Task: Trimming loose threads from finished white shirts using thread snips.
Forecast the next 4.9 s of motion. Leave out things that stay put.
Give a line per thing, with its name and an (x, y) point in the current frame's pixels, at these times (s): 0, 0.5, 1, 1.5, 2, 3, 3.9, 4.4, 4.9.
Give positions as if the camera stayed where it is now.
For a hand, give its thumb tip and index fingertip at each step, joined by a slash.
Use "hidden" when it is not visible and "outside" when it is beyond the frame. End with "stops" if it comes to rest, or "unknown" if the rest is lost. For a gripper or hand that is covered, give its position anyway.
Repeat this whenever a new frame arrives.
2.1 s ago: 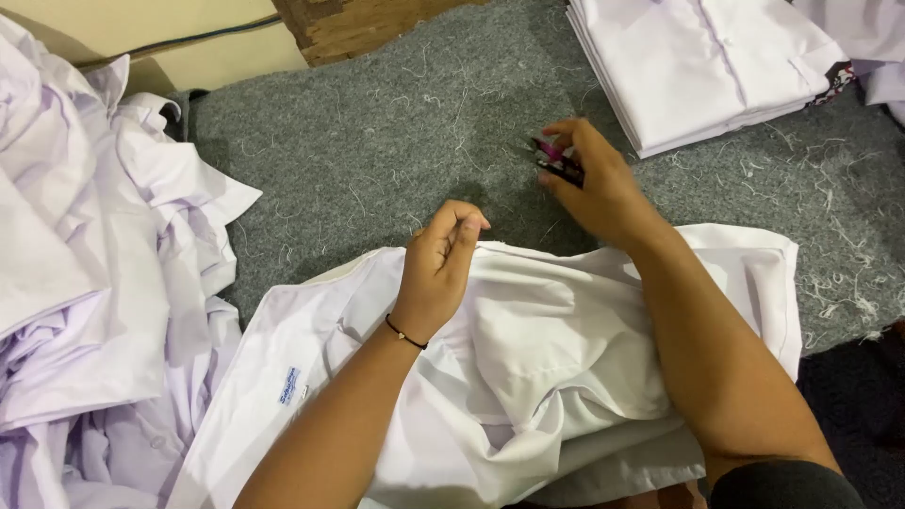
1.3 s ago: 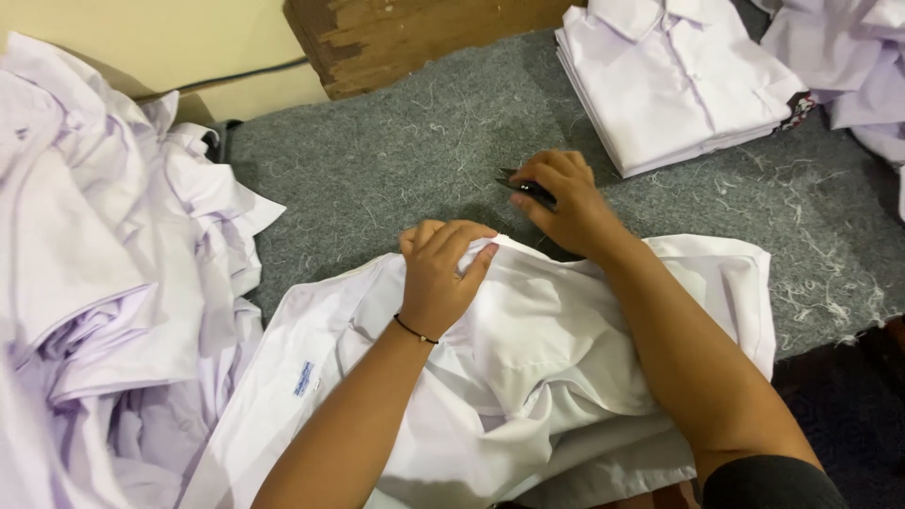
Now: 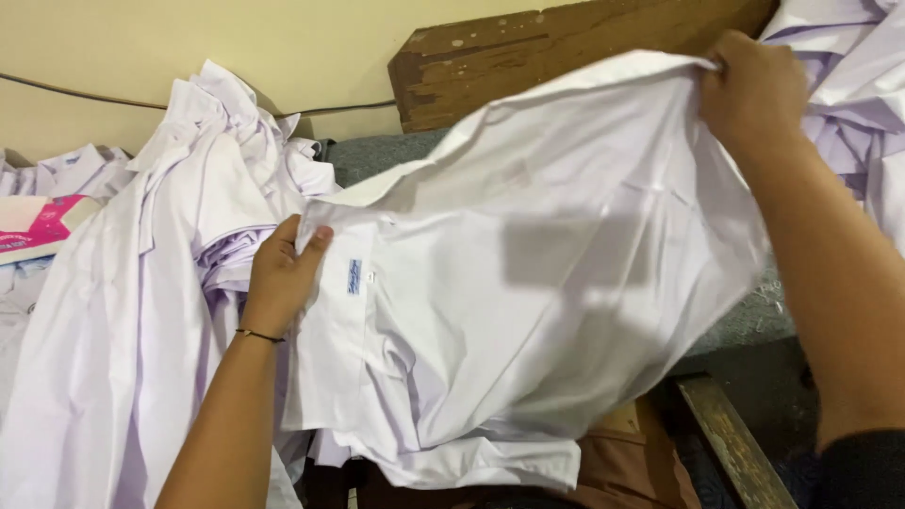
white shirt with blue label: (523, 283) (492, 314) (501, 307) (519, 317) (577, 394) (541, 367) (521, 353) (516, 342) (518, 350)
black and pink thread snips: (562, 199) (562, 199) (562, 199) (562, 199) (562, 199) (562, 199) (552, 196) (545, 185) (512, 261)
left hand: (326, 229)/(324, 228) (311, 277)/(310, 244) (402, 352)/(372, 356) (346, 376)/(342, 367) (299, 497)/(281, 508) (402, 309)/(416, 304) (492, 295)/(484, 274) (472, 284)/(483, 268) (472, 280)/(485, 273)
right hand: (714, 75)/(716, 70) (588, 157)/(592, 137) (650, 296)/(697, 333) (733, 295)/(734, 297) (877, 374)/(868, 365) (618, 302)/(615, 298) (555, 206)/(558, 189) (554, 192)/(551, 187) (499, 299)/(516, 277)

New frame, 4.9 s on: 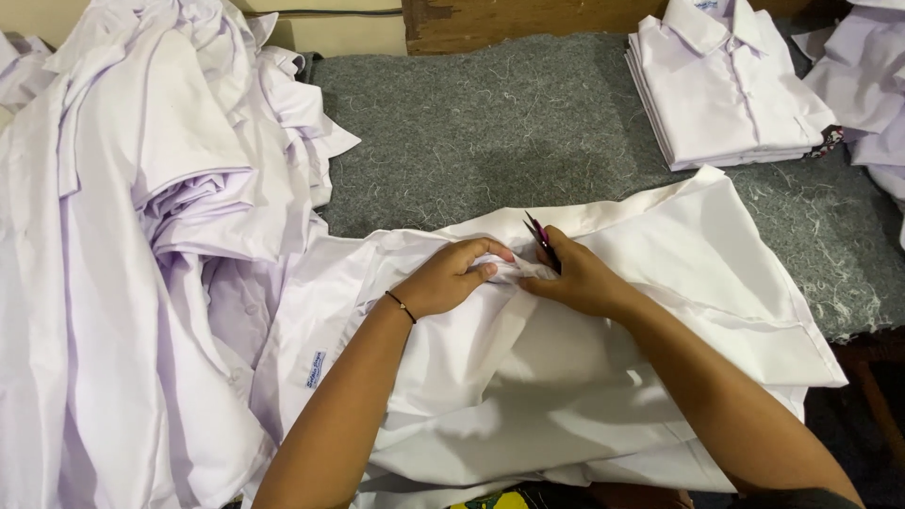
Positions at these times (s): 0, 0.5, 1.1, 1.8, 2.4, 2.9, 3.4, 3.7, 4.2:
black and pink thread snips: (543, 243) (544, 247) (538, 271) (525, 247) (518, 253) (542, 232) (539, 274) (545, 275) (538, 273)
right hand: (522, 286)/(545, 262) (523, 267)/(540, 258) (516, 275)/(511, 256) (516, 260)/(511, 255) (515, 265)/(511, 262) (524, 239)/(522, 234) (531, 280)/(528, 260) (536, 282)/(540, 263) (531, 279)/(536, 268)

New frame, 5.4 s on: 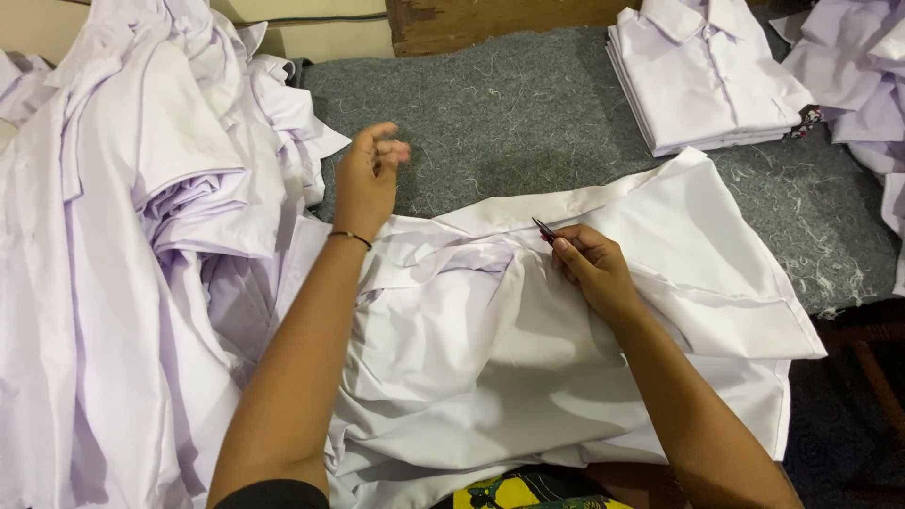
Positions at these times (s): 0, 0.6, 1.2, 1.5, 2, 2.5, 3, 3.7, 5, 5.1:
white shirt with blue label: (544, 339) (540, 343) (539, 328) (536, 320) (510, 293) stops
black and pink thread snips: (549, 235) (544, 236) (541, 236) (506, 201) (443, 178) (437, 181) (437, 184) (441, 185) (432, 185) (432, 185)
left hand: (394, 156)/(390, 130) (425, 240)/(433, 224) (415, 203)/(418, 189) (413, 201)/(419, 191) (417, 203)/(421, 183) (418, 202)/(425, 185) stops
right hand: (559, 240)/(549, 238) (558, 244)/(547, 241) (551, 245)/(541, 237) (494, 212)/(494, 186) (439, 192)/(436, 172) (442, 188)/(438, 172) (441, 189)/(437, 174) (444, 190)/(442, 175) (440, 182)/(436, 178) (440, 182)/(435, 178)

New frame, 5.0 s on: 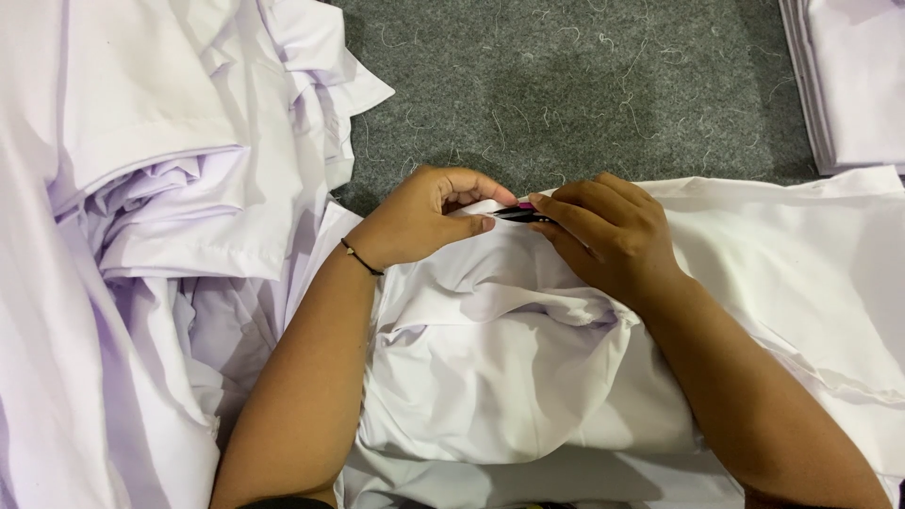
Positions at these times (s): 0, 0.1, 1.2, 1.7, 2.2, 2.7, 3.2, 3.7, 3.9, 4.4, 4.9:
white shirt with blue label: (594, 346) (594, 347) (596, 344) (606, 346) (621, 348) (669, 365) (661, 353) (654, 338) (649, 337) (655, 336) (658, 337)
black and pink thread snips: (525, 213) (525, 214) (550, 204) (619, 158) (625, 135) (648, 124) (655, 120) (676, 155) (663, 194) stops
left hand: (493, 226)/(512, 201) (493, 226)/(512, 201) (498, 201)/(504, 192) (469, 151)/(481, 184) (496, 189)/(501, 171) (587, 199)/(584, 161) (610, 187)/(610, 182) (615, 211)/(613, 194) (610, 206)/(611, 193) (613, 209)/(612, 195) (619, 187)/(616, 190)
right hand: (538, 210)/(533, 205) (538, 210)/(533, 205) (543, 211)/(546, 186) (613, 160)/(615, 146) (624, 148)/(629, 142) (650, 139)/(647, 131) (659, 140)/(653, 129) (689, 171)/(674, 157) (685, 194)/(666, 208) (679, 192)/(668, 217) (677, 192)/(671, 219)

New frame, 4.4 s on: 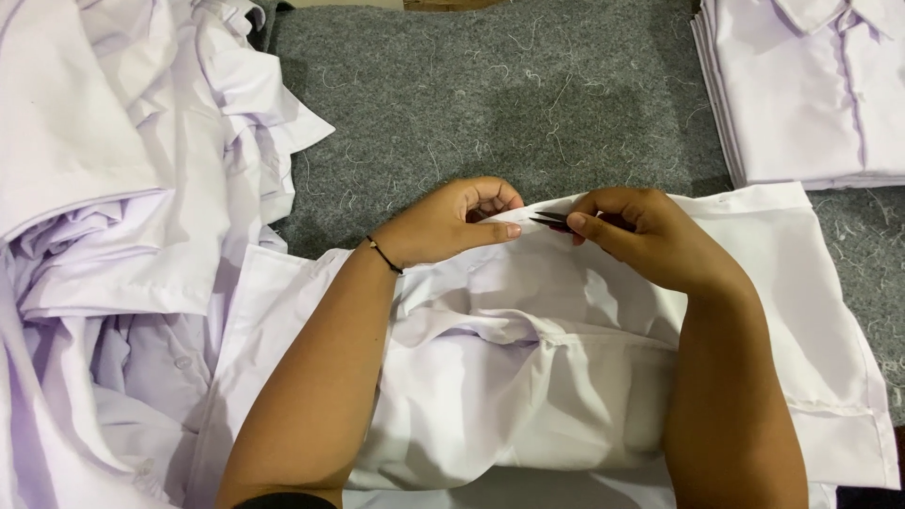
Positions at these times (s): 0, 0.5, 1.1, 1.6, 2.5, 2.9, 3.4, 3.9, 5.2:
left hand: (521, 235)/(524, 221) (523, 214)/(526, 216) (522, 211)/(527, 215) (521, 209)/(527, 213) (521, 210)/(526, 213) (520, 210)/(524, 213) (520, 211)/(526, 215) (521, 208)/(523, 214) (524, 217)/(522, 206)
right hand: (574, 218)/(568, 240) (572, 217)/(570, 242) (568, 217)/(565, 238) (562, 228)/(558, 225) (563, 243)/(564, 212) (565, 242)/(565, 214) (559, 242)/(560, 214) (557, 240)/(555, 211) (564, 218)/(557, 265)

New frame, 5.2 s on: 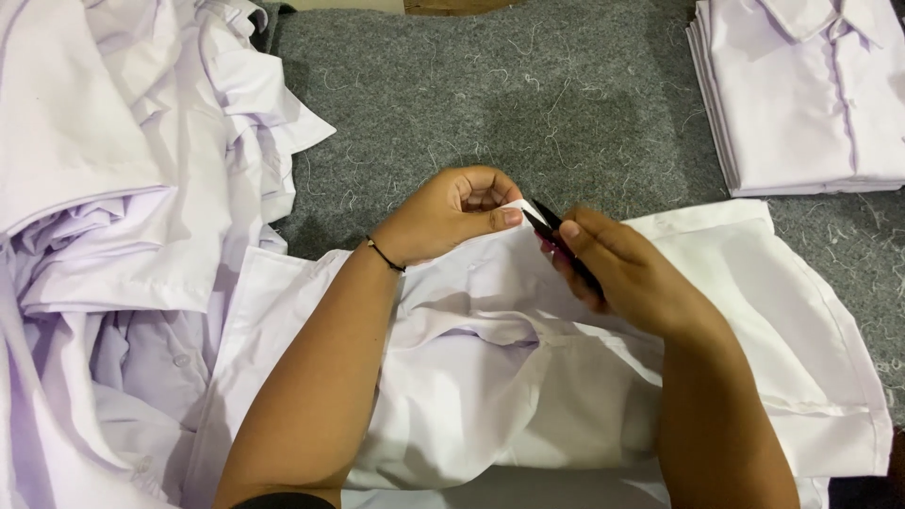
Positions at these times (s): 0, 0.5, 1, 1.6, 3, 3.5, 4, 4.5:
black and pink thread snips: (557, 238) (553, 239) (562, 240) (575, 204) (572, 215) (568, 222) stops
left hand: (525, 217)/(522, 206) (523, 226)/(519, 212) (517, 237)/(511, 221) (520, 219)/(523, 189) (517, 203)/(520, 205) (519, 210)/(519, 216) stops
right hand: (564, 217)/(557, 265) (557, 211)/(553, 252) (571, 202)/(568, 249) (586, 186)/(565, 227) (548, 223)/(555, 195) (540, 231)/(545, 207) (543, 232)/(547, 216) (543, 232)/(547, 218)

